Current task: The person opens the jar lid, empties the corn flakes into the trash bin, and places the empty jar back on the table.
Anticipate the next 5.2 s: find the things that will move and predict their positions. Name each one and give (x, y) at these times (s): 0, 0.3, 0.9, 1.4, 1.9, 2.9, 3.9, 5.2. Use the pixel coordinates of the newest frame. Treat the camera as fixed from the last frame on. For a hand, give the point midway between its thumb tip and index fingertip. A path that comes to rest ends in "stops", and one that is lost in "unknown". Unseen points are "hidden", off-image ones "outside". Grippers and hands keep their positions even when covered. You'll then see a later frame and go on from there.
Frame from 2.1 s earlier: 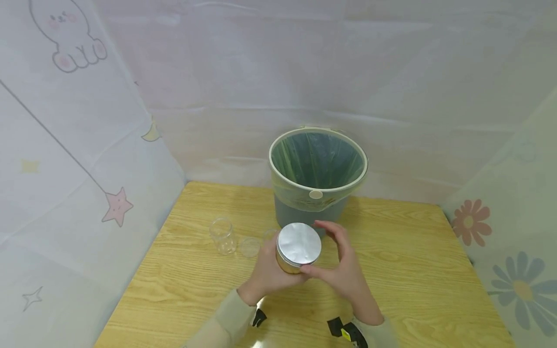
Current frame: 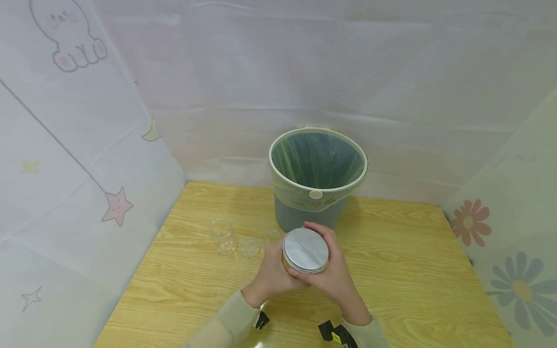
clear plastic jar: (299, 260) (301, 260) (300, 260) (298, 254) (296, 250) (288, 231) (274, 177) (275, 159)
silver jar lid with white liner: (305, 249) (305, 254) (311, 241) (340, 233) (339, 232) (335, 237) (341, 239) (349, 245)
yellow corn flakes: (289, 267) (293, 264) (300, 258) (300, 252) (297, 249) (289, 230) (273, 178) (272, 162)
left hand: (314, 257) (314, 254) (318, 258) (315, 256) (310, 252) (301, 233) (286, 179) (283, 157)
right hand: (304, 249) (304, 250) (315, 239) (351, 224) (344, 229) (339, 235) (344, 239) (352, 245)

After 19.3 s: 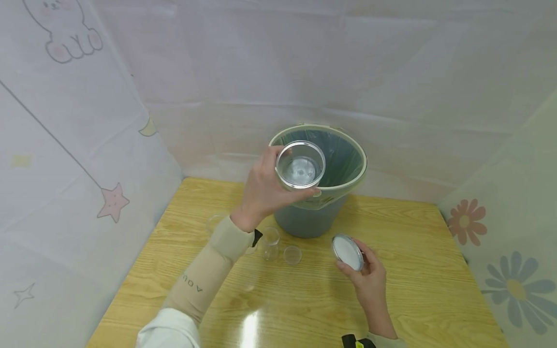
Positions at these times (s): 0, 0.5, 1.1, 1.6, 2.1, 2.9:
clear plastic jar: (300, 166) (305, 188) (323, 229) (325, 246) (325, 256) (325, 254)
silver jar lid with white liner: (347, 253) (353, 251) (364, 250) (367, 249) (363, 251) (358, 258)
left hand: (309, 173) (315, 193) (331, 233) (332, 248) (329, 256) (327, 253)
right hand: (351, 252) (357, 251) (369, 251) (373, 251) (369, 254) (365, 263)

